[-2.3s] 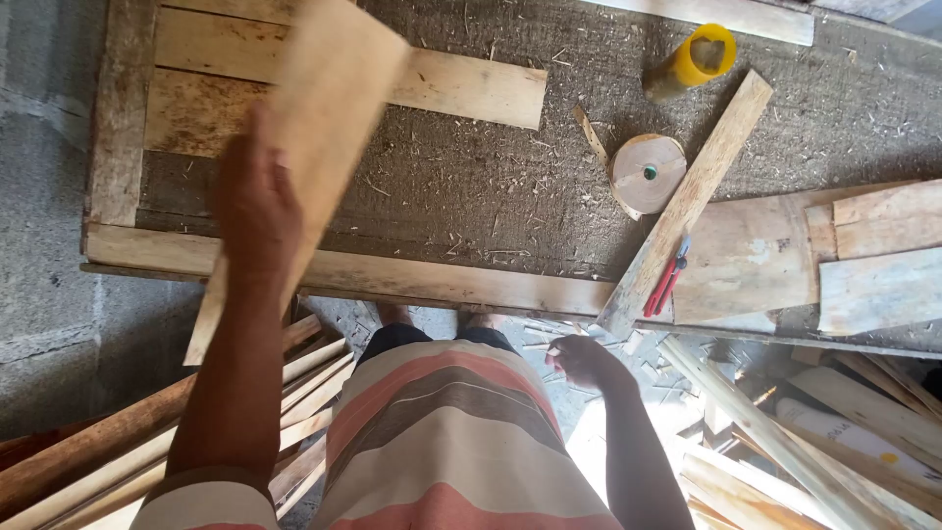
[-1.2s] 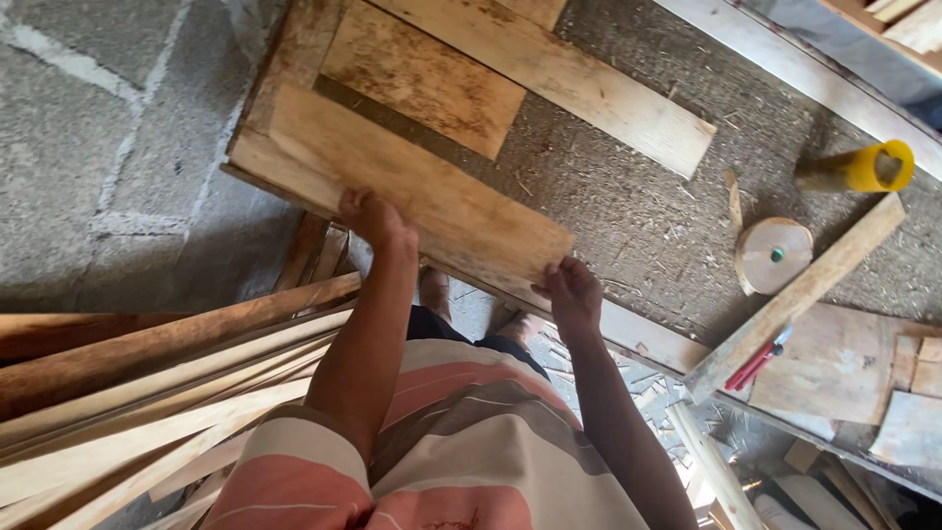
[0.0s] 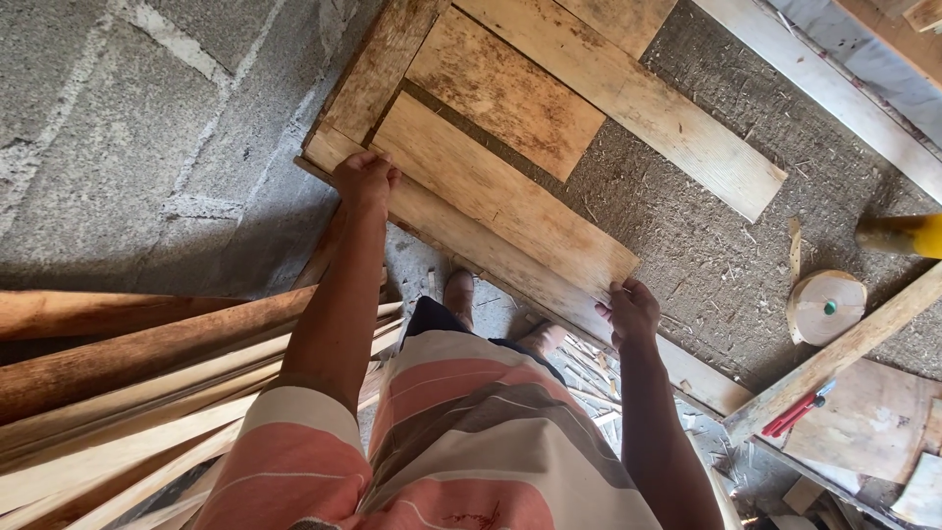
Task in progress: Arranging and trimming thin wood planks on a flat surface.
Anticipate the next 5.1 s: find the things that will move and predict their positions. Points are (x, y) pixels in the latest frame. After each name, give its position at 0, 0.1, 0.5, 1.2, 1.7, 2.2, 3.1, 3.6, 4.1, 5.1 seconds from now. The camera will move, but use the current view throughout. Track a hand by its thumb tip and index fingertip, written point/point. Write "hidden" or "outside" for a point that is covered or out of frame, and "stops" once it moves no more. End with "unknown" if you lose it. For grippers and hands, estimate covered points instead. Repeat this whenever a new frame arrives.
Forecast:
left hand: (388, 153)/(386, 155) (386, 150)/(384, 153) (383, 148)/(384, 157) (391, 166)/(378, 148) (405, 169)/(373, 148) (404, 169)/(370, 143) (404, 168)/(370, 142) (401, 165)/(369, 138) (403, 167)/(370, 139) (436, 158)/(392, 112)

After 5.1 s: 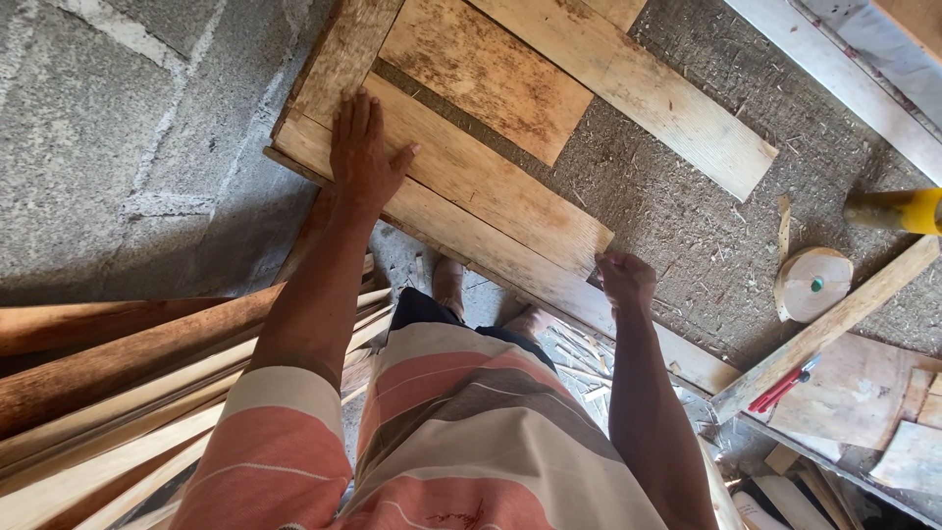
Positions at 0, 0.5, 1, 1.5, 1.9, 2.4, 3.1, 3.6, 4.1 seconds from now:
red utility knife: (783, 387) (783, 387) (783, 387) (783, 387) (783, 387) (783, 387) (812, 369) (819, 377) (848, 390)
left hand: (419, 144)/(370, 96) (374, 131)/(371, 110) (358, 120)/(365, 78) (377, 121)/(356, 48) (427, 128)/(383, 77) (607, 269)/(607, 223) (650, 326)/(672, 280) (661, 332)/(679, 273) (664, 340)/(680, 278)
right hand: (599, 257)/(603, 260) (595, 260)/(600, 262) (596, 255)/(600, 260) (597, 255)/(597, 259) (654, 290)/(660, 289) (774, 391)/(802, 399) (792, 383)/(818, 393) (796, 388)/(822, 399) (768, 372)/(812, 387)

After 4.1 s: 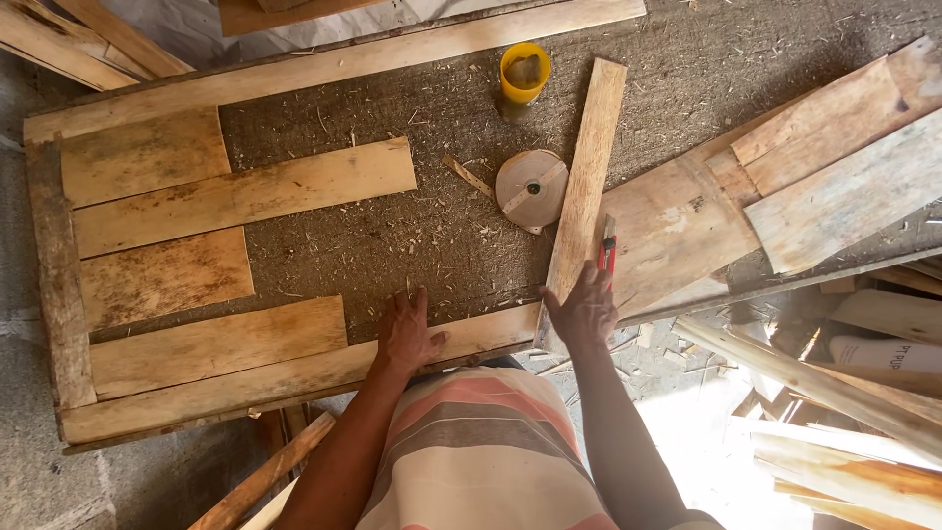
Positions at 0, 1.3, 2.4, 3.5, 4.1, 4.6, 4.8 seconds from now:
short narrow wood strip: hidden hidden hidden hidden outside (609, 156) (488, 238)
red utility knife: (606, 250) (572, 293) stops
long wooden straightedge slat: (581, 203) (602, 169) (615, 206) stops
left hand: (448, 338)/(418, 285) (444, 316)/(422, 272) (473, 253)/(437, 253) (488, 241)/(450, 234) (490, 243)/(448, 236) (454, 259)/(433, 251) (437, 269)/(443, 265)
right hand: (542, 291)/(592, 268) (558, 315)/(584, 295) (704, 62)/(717, 43) outside outside (602, 161)/(591, 152) (488, 246)/(480, 241)

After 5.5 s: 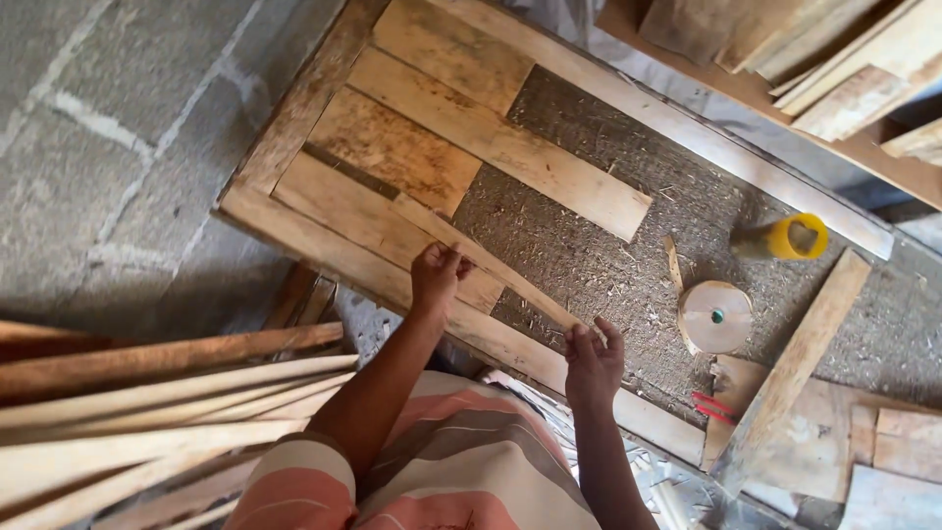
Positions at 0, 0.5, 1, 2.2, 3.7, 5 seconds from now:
short narrow wood strip: (489, 265) (416, 233) (378, 195) (364, 179) (609, 310) (617, 309)
red utility knife: (714, 408) (714, 408) (714, 408) (714, 408) (714, 408) (850, 431)
long wooden straightedge slat: (795, 368) (795, 368) (795, 368) (795, 368) (795, 368) (831, 359)
left hand: (456, 245)/(458, 256) (392, 213)/(392, 221) (349, 183)/(356, 187) (342, 169)/(344, 175) (529, 276)/(527, 270) (581, 340)/(616, 299)
right hand: (582, 330)/(593, 321) (499, 300)/(502, 293) (457, 243)/(461, 237) (444, 229)/(446, 229) (552, 396)/(552, 397) (855, 425)/(880, 437)

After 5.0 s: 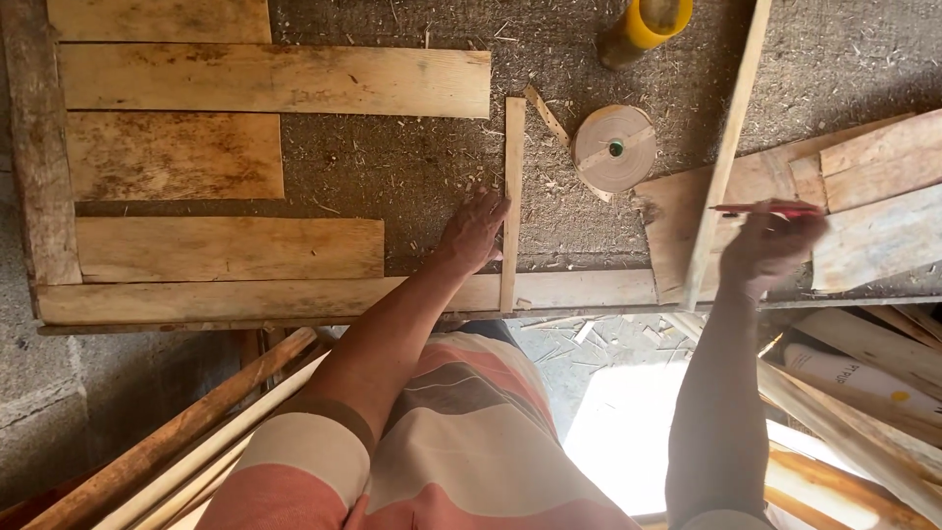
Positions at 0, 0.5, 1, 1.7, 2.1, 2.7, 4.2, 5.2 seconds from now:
red utility knife: (768, 211) (646, 170) (574, 173) (528, 143) (528, 141) (525, 140) (525, 172) (538, 136)
long wooden straightedge slat: (729, 147) (707, 150) stops
left hand: (495, 254)/(507, 196) (510, 253)/(506, 190) (502, 230)/(509, 196) (501, 241)/(510, 198) (501, 242)/(508, 201) (504, 241)/(513, 202) (504, 248)/(511, 191) (513, 268)/(518, 193)
right hand: (769, 202)/(794, 203) (666, 201)/(662, 202) (566, 185)/(570, 175) (530, 183)/(535, 129) (536, 181)/(539, 127) (539, 181)/(534, 129) (542, 208)/(535, 162) (543, 163)/(546, 124)

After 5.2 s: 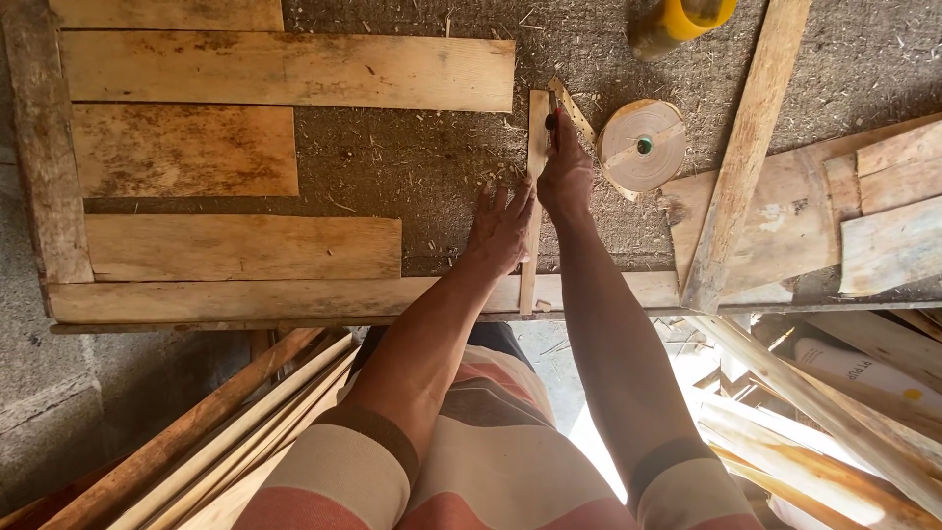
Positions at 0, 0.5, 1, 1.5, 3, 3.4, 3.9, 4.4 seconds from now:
red utility knife: (555, 124) (552, 122) (551, 125) (550, 153) (551, 141) (549, 144) (547, 162) (547, 177)
right hand: (560, 154)/(564, 111) (563, 148)/(562, 107) (563, 153)/(563, 113) (559, 180)/(559, 146) (558, 165)/(555, 131) (556, 180)/(559, 133) (560, 189)/(557, 147) (558, 203)/(556, 169)

